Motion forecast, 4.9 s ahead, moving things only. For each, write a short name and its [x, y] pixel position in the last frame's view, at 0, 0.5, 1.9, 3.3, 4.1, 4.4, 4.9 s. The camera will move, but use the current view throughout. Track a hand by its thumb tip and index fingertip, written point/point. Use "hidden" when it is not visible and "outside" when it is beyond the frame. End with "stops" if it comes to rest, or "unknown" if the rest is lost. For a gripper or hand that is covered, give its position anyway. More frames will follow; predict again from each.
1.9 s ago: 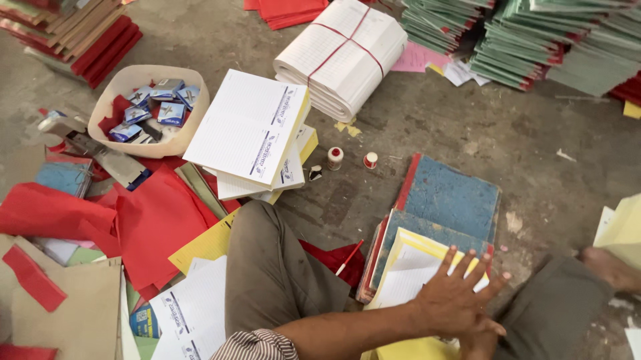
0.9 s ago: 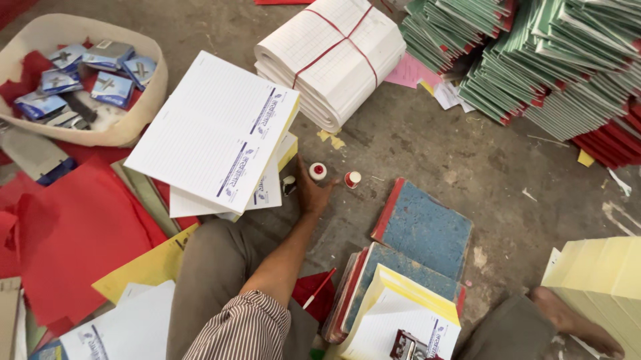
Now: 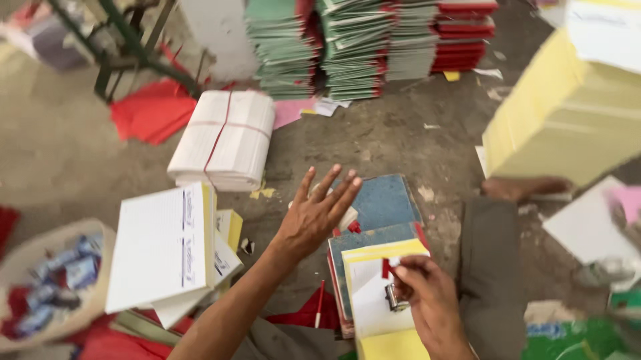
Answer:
small white ink bottle with red nozzle: [346, 217] [381, 206] [388, 208] [374, 207] [370, 206] [365, 207] [362, 209]
small red ink pad insert: [389, 267] [399, 259] stops
left hand: [331, 212]/[354, 182] [409, 238]/[447, 221] [421, 245]/[457, 227] [411, 240]/[445, 223] [408, 237]/[441, 219] [406, 242]/[436, 220] [406, 245]/[435, 222]
right hand: [405, 274]/[405, 266] [418, 267]/[418, 257] stops

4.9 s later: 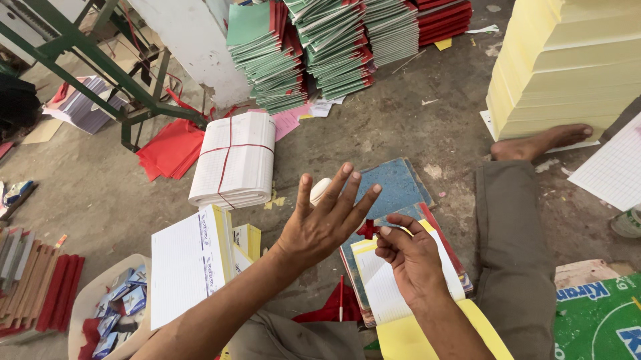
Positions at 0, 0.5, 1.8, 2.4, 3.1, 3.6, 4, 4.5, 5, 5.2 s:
small white ink bottle with red nozzle: [322, 192] [317, 196] [283, 250] stops
metal numbering stamp with dark knob: hidden hidden [406, 277] [406, 276] [407, 275] [404, 282] [429, 271] [458, 229] [463, 237] [455, 237]
small red ink pad insert: [368, 229] [368, 230] [447, 271] [443, 254] [422, 273] hidden hidden hidden hidden hidden
stack of white and yellow printed forms: [397, 303] [397, 303] [397, 303] [397, 303] [397, 303] [397, 303] [397, 303] [409, 298] [415, 299] [415, 299]
left hand: [363, 216]/[379, 187] [355, 211]/[375, 189] [294, 251]/[255, 258] [438, 254]/[406, 216] [402, 254]/[380, 226] [402, 255]/[380, 225] [416, 256]/[389, 224] [351, 284]/[341, 269] [362, 260]/[346, 246] [363, 259]/[344, 243]
right hand: [389, 230]/[391, 219] [387, 231]/[389, 220] [466, 275]/[464, 260] [454, 257]/[461, 250] [429, 274]/[436, 263] [419, 278]/[422, 266] [419, 261]/[413, 253] [455, 228]/[455, 221] [454, 237]/[454, 222] [452, 228]/[462, 208]

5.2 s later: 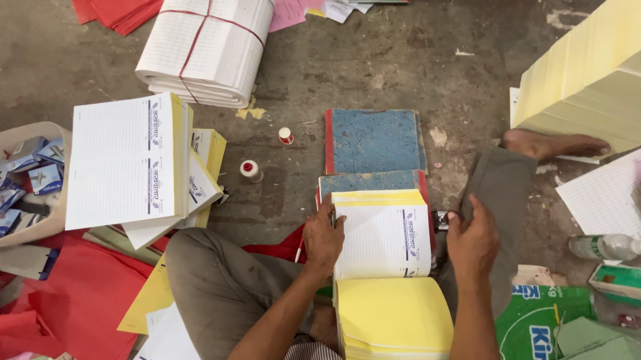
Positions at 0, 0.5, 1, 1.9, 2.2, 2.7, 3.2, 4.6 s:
metal numbering stamp with dark knob: [444, 220] [445, 220] [445, 220] [437, 221] [447, 218] [392, 222] [394, 215] [405, 196]
stack of white and yellow printed forms: [386, 272] [381, 273] [384, 271] [378, 277] [373, 274] [368, 267] [360, 261] [372, 264]
left hand: [344, 217]/[328, 193] [357, 199]/[339, 198] [357, 204]/[350, 220] [303, 240]/[303, 235] [351, 266]/[354, 258] [334, 236]/[345, 219] [347, 233]/[342, 232] [348, 243]/[357, 233]
right hand: [452, 215]/[472, 198] [379, 256]/[375, 240] [370, 261]/[365, 250] [435, 217]/[440, 207] [457, 210]/[454, 203] [410, 217]/[406, 205] [410, 209]/[410, 203] [428, 191]/[428, 181]

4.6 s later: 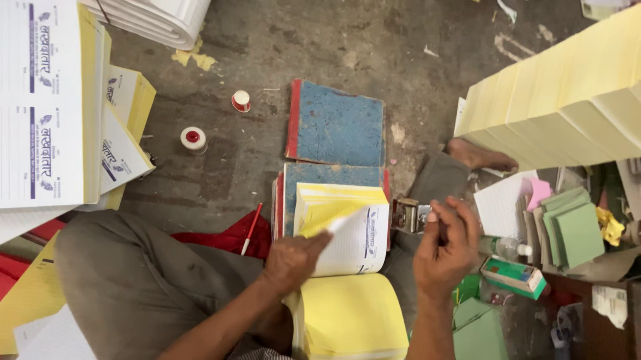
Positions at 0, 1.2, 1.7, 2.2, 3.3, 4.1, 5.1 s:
metal numbering stamp with dark knob: [413, 217] [367, 219] [368, 221] [365, 219] [379, 210] [366, 218] [367, 217]
left hand: [318, 245]/[328, 234] [305, 225]/[318, 208] [305, 228]/[317, 208] [305, 227]/[317, 210] [312, 228]/[320, 222] [314, 222]/[321, 207] [308, 225]/[318, 206]
right hand: [435, 214]/[438, 204] [381, 208]/[379, 193] [382, 209]/[381, 193] [381, 208]/[379, 191] [398, 208]/[397, 192] [381, 206]/[380, 190] [382, 205]/[378, 189]

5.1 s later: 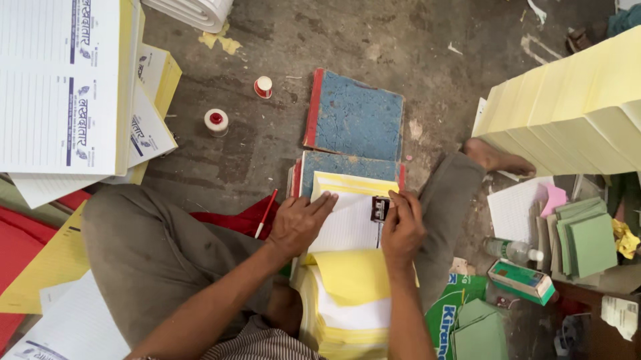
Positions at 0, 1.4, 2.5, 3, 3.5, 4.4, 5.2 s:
left hand: [322, 213]/[333, 195] [329, 221]/[337, 204] [322, 214]/[336, 197] [318, 212]/[334, 196] [321, 216]/[335, 196] [326, 213]/[332, 195] [343, 273]/[356, 255]
right hand: [397, 199]/[396, 183] [400, 195]/[398, 179] [401, 198]/[402, 183] [404, 203]/[403, 186] [407, 201]/[406, 186] [398, 198]/[398, 181] [412, 196]/[414, 181]

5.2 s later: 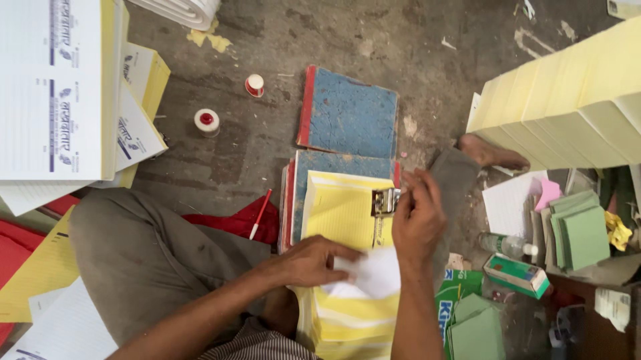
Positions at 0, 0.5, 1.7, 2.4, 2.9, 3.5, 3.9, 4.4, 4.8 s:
left hand: [342, 276]/[355, 257] [344, 264]/[355, 245] [317, 215]/[331, 201] [340, 270]/[353, 252] [340, 280]/[353, 268] [328, 216]/[331, 199] [344, 270]/[354, 252] [340, 255]/[348, 234] [342, 276]/[350, 271]
right hand: [410, 198]/[411, 182] [405, 199]/[405, 182] [402, 202]/[399, 187] [412, 198]/[410, 183] [409, 201]/[406, 185] [396, 198]/[392, 184] [404, 200]/[402, 185] [406, 201]/[403, 185] [416, 198]/[414, 185]

